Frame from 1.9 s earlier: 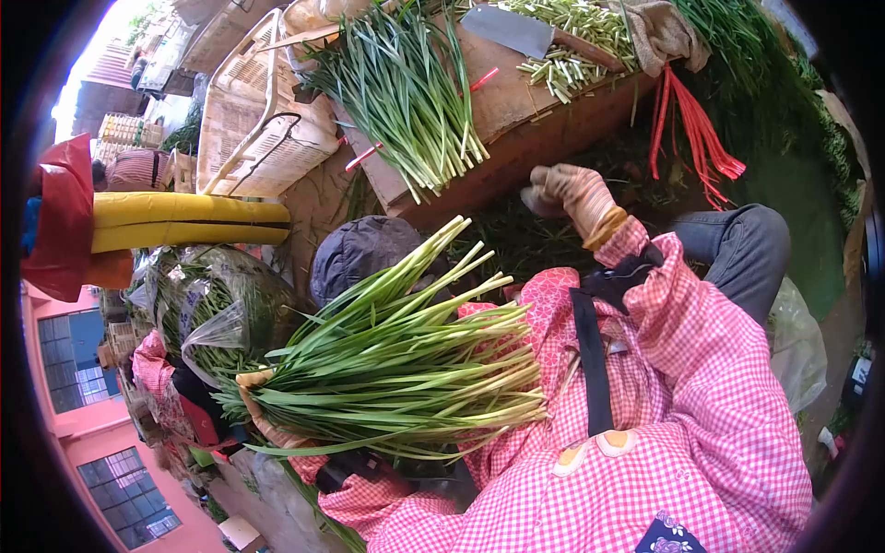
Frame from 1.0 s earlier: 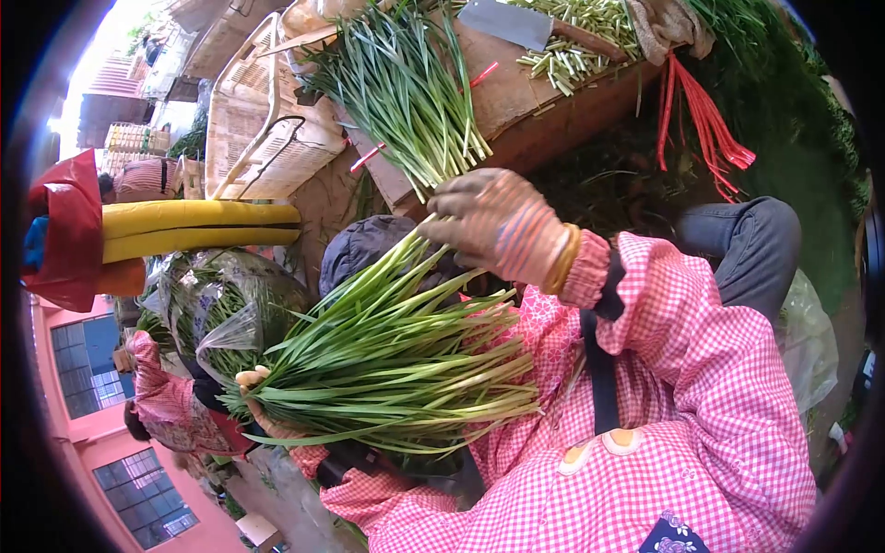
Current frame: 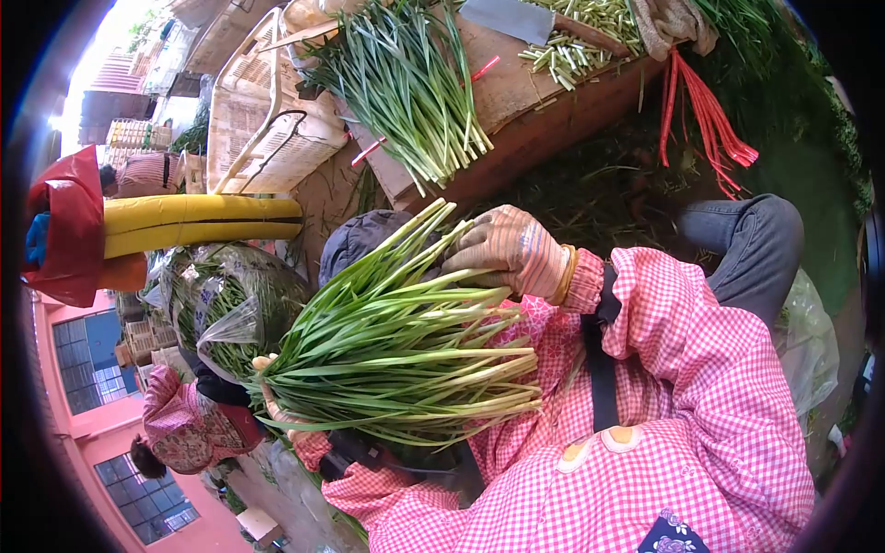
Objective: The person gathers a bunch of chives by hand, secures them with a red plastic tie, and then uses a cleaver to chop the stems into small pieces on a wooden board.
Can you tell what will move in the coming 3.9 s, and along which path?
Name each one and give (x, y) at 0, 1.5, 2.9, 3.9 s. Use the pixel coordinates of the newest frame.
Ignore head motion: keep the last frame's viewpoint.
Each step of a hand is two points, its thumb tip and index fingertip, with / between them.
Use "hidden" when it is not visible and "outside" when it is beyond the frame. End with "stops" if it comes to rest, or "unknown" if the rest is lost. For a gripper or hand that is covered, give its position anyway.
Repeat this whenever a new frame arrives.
large bunch of green chives: (390, 346) (397, 336) stops
left hand: (262, 375)/(257, 359) (272, 372)/(271, 355) (278, 367)/(277, 348) (279, 370)/(283, 349)
right hand: (469, 285)/(448, 268) (516, 167)/(510, 178) (507, 250)/(503, 222) (511, 284)/(506, 266)

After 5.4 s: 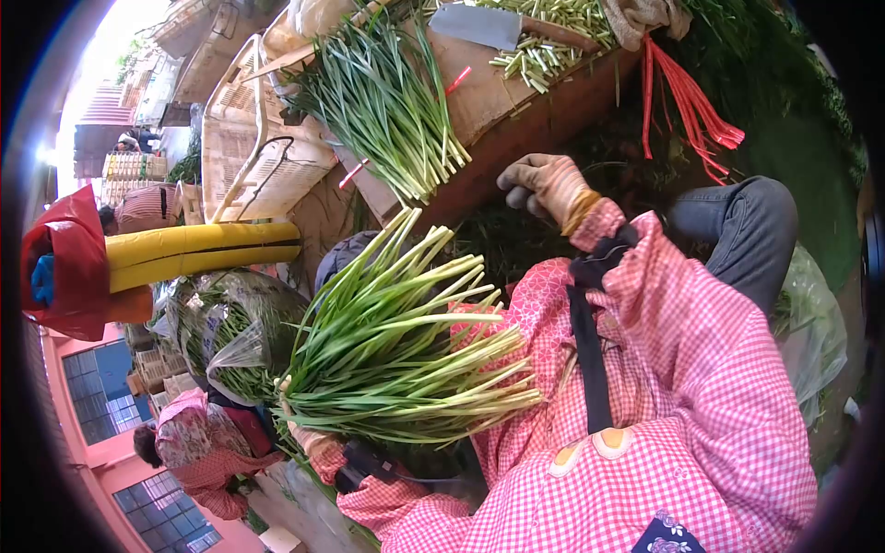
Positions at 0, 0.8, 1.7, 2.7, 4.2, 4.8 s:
large bunch of green chives: (398, 346) (399, 339) (388, 332) (382, 336) (367, 329) (377, 314)
left hand: (279, 395)/(282, 375) (286, 387)/(302, 373) (285, 383)/(298, 365) (290, 387)/(292, 369) (257, 384)/(262, 364) (259, 384)/(267, 364)
right hand: (501, 177)/(496, 188) (465, 258)/(454, 255) (429, 215)/(430, 220) (468, 331)/(439, 316) (482, 330)/(488, 316) (510, 290)/(520, 279)

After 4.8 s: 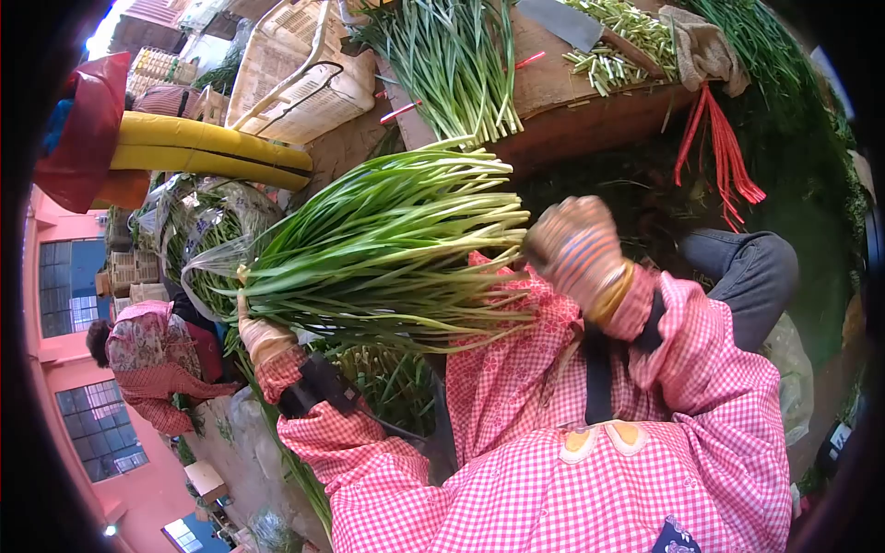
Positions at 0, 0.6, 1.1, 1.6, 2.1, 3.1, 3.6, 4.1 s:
large bunch of green chives: (380, 253) (389, 258) (364, 269) (329, 309) (268, 291) (324, 137) (324, 264) (397, 170)
left hand: (236, 291)/(251, 273) (250, 295)/(259, 276) (204, 289)/(213, 275) (203, 306)/(207, 299) (96, 322)/(102, 352) (53, 173)/(52, 223) unknown
right hand: (539, 249)/(549, 242) (512, 302)/(499, 284) (472, 155)/(463, 115) (483, 311)/(454, 235) (456, 335)/(395, 212) (509, 274)/(471, 169) (434, 168)/(401, 209) (526, 228)/(460, 262)

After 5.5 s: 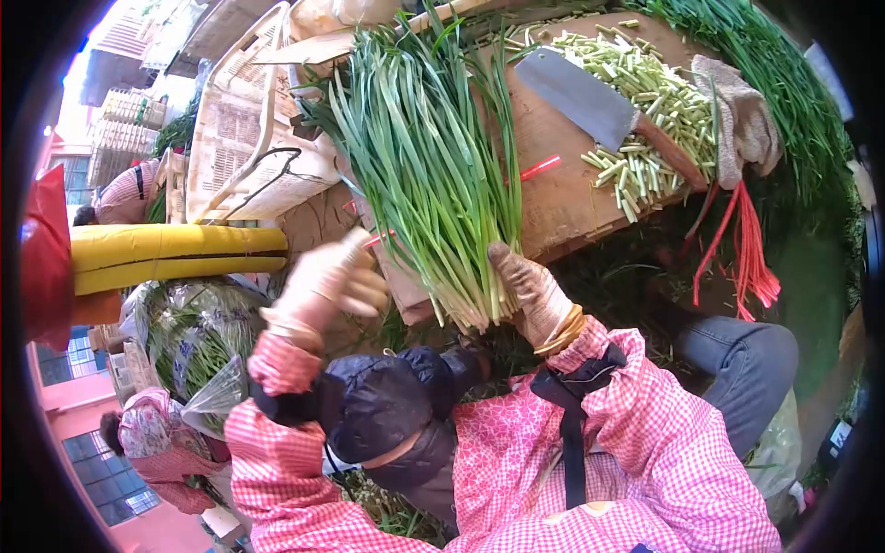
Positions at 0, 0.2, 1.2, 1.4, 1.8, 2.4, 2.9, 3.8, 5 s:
smaller bunch of green chives: hidden hidden hidden hidden hidden (353, 543) outside outside outside
left hand: (357, 226)/(369, 248) (400, 249)/(403, 250) (451, 218)/(400, 214) (409, 231)/(381, 226) outside outside outside outside outside
right hand: (497, 247)/(466, 252) (499, 264)/(492, 271) (462, 407)/(458, 392) (473, 388)/(475, 387) (394, 463)/(386, 456) outside outside outside outside

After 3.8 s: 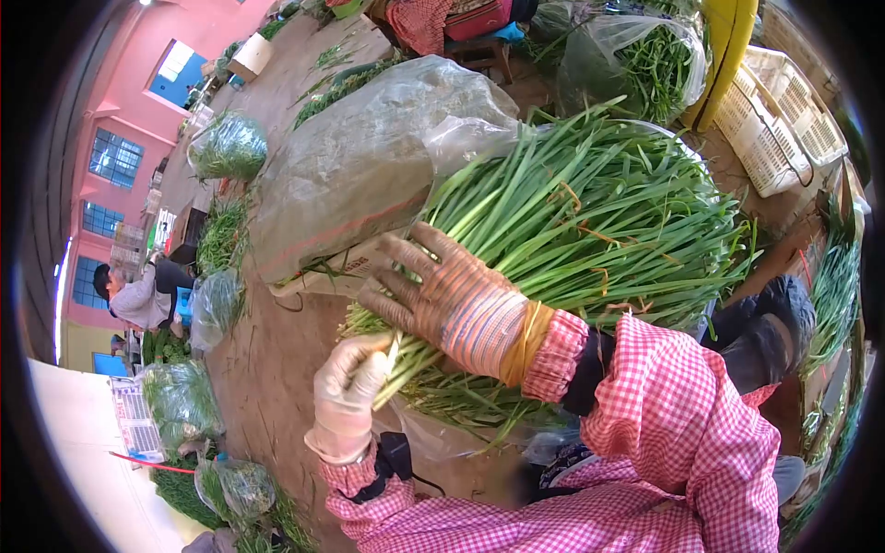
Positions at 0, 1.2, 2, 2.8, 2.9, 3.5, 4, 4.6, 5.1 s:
smaller bunch of green chives: (532, 235) (526, 204) hidden (833, 359) (836, 378) hidden hidden hidden hidden
left hand: (381, 359)/(383, 342) (285, 351)/(287, 296) (834, 283)/(823, 341) (843, 351)/(831, 369) (841, 379)/(828, 385) unknown
right hand: (428, 329)/(372, 287) (433, 278)/(422, 212) unknown

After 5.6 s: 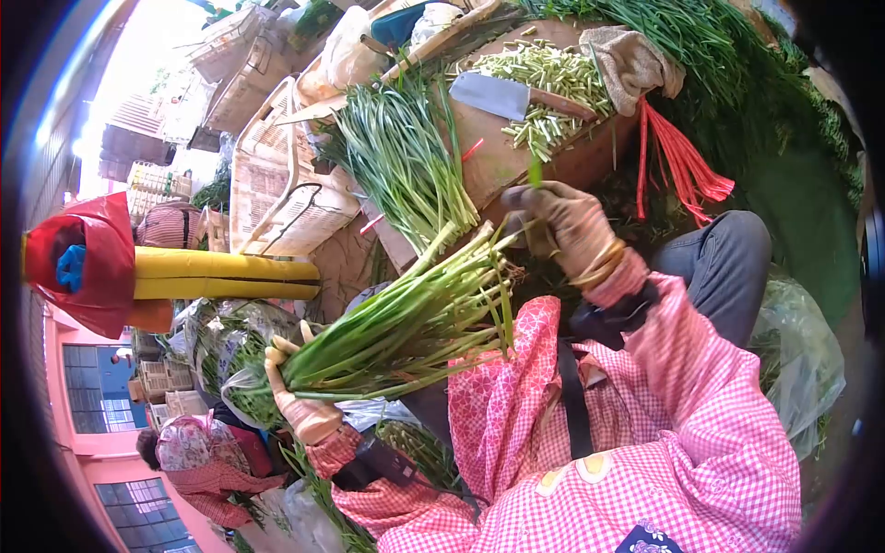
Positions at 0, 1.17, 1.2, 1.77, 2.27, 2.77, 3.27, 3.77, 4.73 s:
smaller bunch of green chives: (394, 321) (384, 341) (387, 340) (383, 340) (400, 339) (368, 349) (363, 357) (396, 347) (386, 354)
left hand: (265, 364)/(265, 347) (302, 400)/(302, 375) (302, 402)/(300, 380) (306, 401)/(296, 386) (310, 406)/(300, 391) (291, 405)/(285, 387) (298, 400)/(299, 380) (301, 407)/(297, 390) (304, 413)/(296, 396)
right hand: (533, 205)/(516, 202) (444, 301)/(456, 285) (456, 293)/(462, 280) (410, 327)/(436, 291) (538, 209)/(551, 203) (393, 384)/(400, 357) (384, 369)/(369, 364) (497, 195)/(484, 198) (510, 235)/(508, 245)

